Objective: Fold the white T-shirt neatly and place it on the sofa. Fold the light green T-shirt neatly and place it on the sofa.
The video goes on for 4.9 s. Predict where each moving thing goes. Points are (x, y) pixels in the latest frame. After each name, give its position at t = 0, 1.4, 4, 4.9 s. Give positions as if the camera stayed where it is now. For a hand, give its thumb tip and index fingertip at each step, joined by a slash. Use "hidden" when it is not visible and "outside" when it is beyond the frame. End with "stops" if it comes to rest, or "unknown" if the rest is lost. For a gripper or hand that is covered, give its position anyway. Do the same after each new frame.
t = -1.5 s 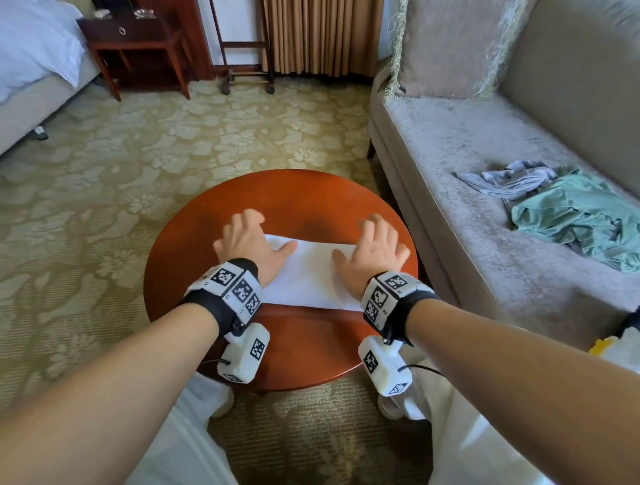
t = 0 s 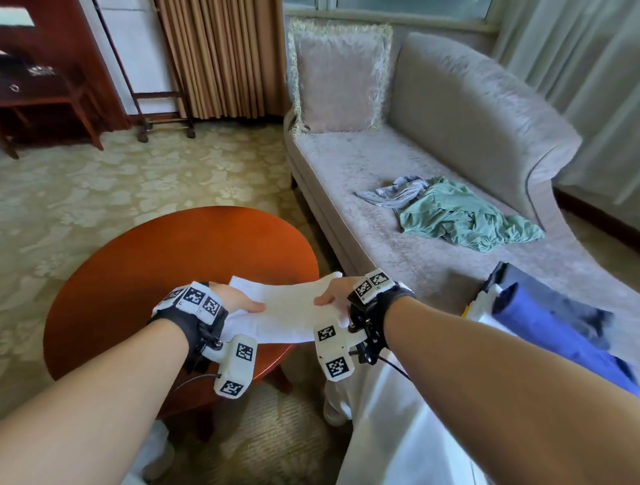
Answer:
white T-shirt: (288, 309) (560, 290) (517, 283) (517, 283)
light green T-shirt: (460, 216) (460, 216) (475, 201) (293, 207)
left hand: (264, 305)/(224, 303) (520, 268)/(515, 263) (451, 218)/(456, 219) (331, 94)/(312, 98)
right hand: (316, 302)/(331, 293) (591, 306)/(601, 313) (459, 200)/(465, 205) outside

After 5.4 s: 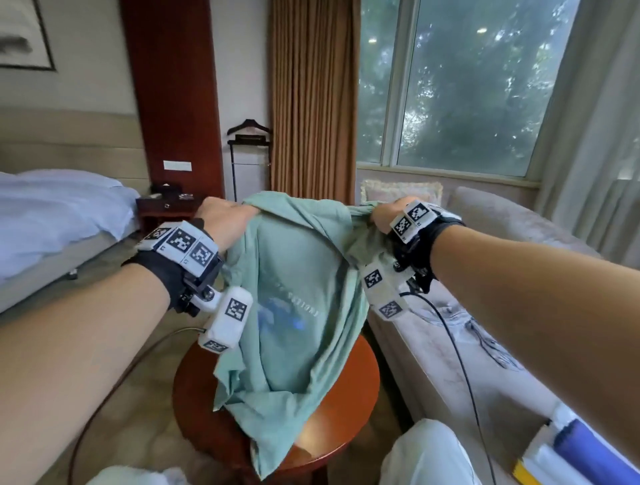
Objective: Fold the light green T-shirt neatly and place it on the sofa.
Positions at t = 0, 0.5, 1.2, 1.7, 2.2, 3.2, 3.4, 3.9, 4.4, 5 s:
light green T-shirt: (290, 315) (274, 331) (276, 335) (288, 322) (295, 333) (281, 327) (276, 329) (287, 313) (278, 304) (282, 367)
left hand: (263, 203)/(255, 217) (239, 195)/(236, 218) (249, 212)/(259, 218) (288, 288)/(289, 273) (283, 231)/(286, 232) (290, 235)/(292, 230) (280, 243)/(278, 239) (216, 236)/(219, 254) (178, 73)/(176, 128) (236, 183)/(212, 216)

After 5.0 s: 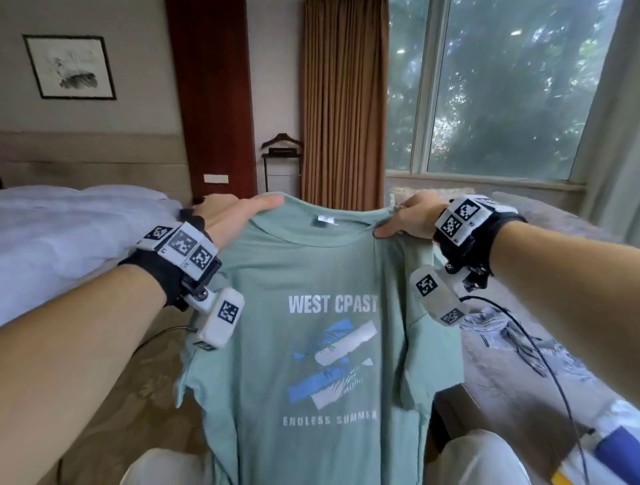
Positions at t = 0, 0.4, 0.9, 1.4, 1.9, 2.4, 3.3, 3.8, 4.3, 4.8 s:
light green T-shirt: (320, 350) (319, 357) (316, 360) (320, 382) (317, 386) (317, 381) (315, 376) (311, 374) stops
left hand: (284, 189)/(262, 218) (262, 283)/(259, 267) (268, 288)/(256, 296) (282, 320)/(262, 319) (303, 352)/(285, 332) (297, 341)/(274, 328) (228, 340)/(224, 345) (223, 333)/(225, 336) (267, 314)/(269, 305) (269, 329)/(267, 325)
right hand: (370, 233)/(390, 226) (372, 261)/(379, 260) (348, 282)/(360, 289) (347, 318)/(366, 314) (351, 353)/(369, 330) (365, 336)/(384, 349) (395, 316)/(400, 316) (340, 325)/(351, 314) (345, 342)/(355, 341) (352, 337)/(365, 331)

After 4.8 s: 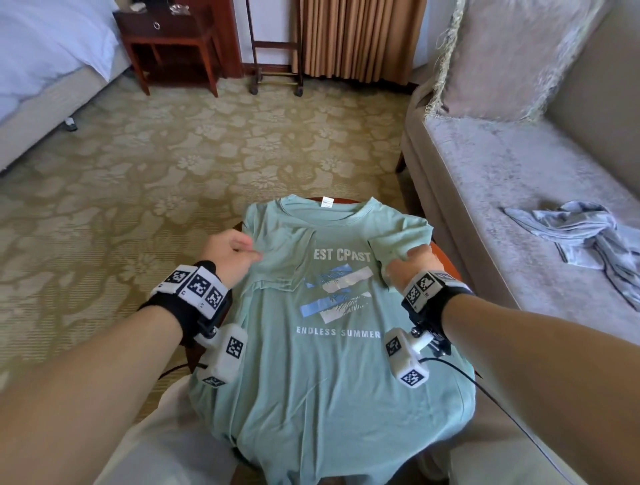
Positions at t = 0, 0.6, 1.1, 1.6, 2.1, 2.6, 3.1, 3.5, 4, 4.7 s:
light green T-shirt: (330, 320) (326, 326) (325, 326) (324, 323) (337, 333) (349, 322) (349, 324) (350, 322) (347, 329) (342, 330)
left hand: (260, 253)/(255, 244) (235, 274)/(232, 276) (205, 271)/(191, 280) (298, 276)/(289, 251) (389, 247)/(382, 229) (408, 231)/(402, 232) (407, 243)/(404, 243) (418, 224)/(398, 217) (398, 231)/(381, 223) (409, 302)/(399, 236)
right hand: (395, 267)/(413, 254) (345, 277)/(363, 247) (431, 245)/(444, 244) (375, 247)/(372, 244) (400, 269)/(411, 270) (421, 260)/(443, 253) (392, 279)/(418, 244) (421, 293)/(428, 258) (416, 259)/(418, 238) (407, 272)/(417, 234)

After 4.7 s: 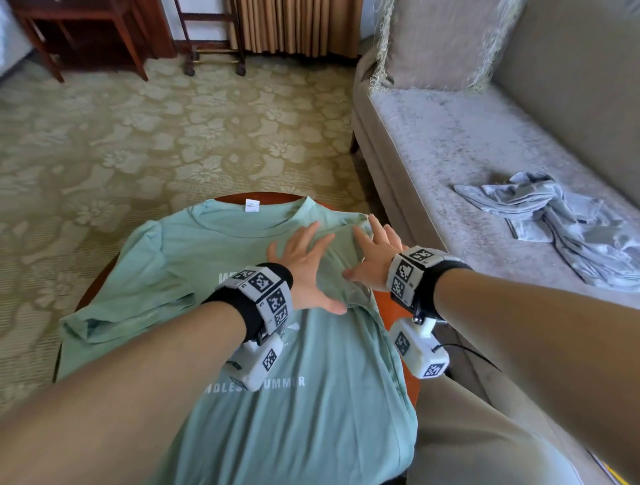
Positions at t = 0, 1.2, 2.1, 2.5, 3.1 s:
light green T-shirt: (270, 355) (224, 357) (207, 359) (198, 371) (212, 360)
left hand: (344, 313)/(332, 233) (45, 277)/(57, 285) (24, 313)/(20, 282) (69, 299)/(68, 269) (108, 308)/(111, 313)
right hand: (343, 275)/(354, 228) (186, 332)/(214, 259) (118, 310)/(124, 253) (92, 245)/(84, 250) (189, 250)/(197, 256)

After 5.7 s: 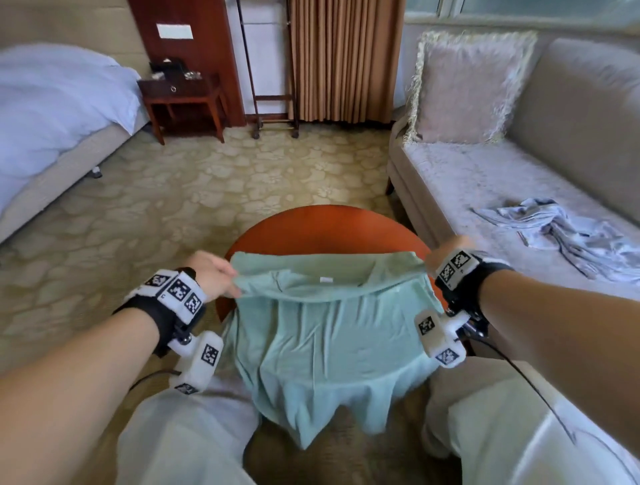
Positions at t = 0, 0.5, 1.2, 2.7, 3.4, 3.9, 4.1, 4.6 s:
light green T-shirt: (330, 325) (328, 327) (329, 327) (324, 309) (315, 314) (325, 310) (323, 308) (325, 302)
left hand: (240, 295)/(240, 282) (276, 311)/(278, 294) (239, 260)/(226, 272) (229, 297)/(228, 299) (218, 315)/(207, 319) (265, 298)/(242, 272) (273, 275)/(239, 252) (274, 254)/(249, 238)
right hand: (426, 262)/(438, 254) (381, 318)/(379, 296) (413, 263)/(423, 267) (362, 264)/(403, 244) (328, 301)/(367, 263) (339, 298)/(378, 264) (348, 267)/(382, 252) (347, 260)/(380, 234)

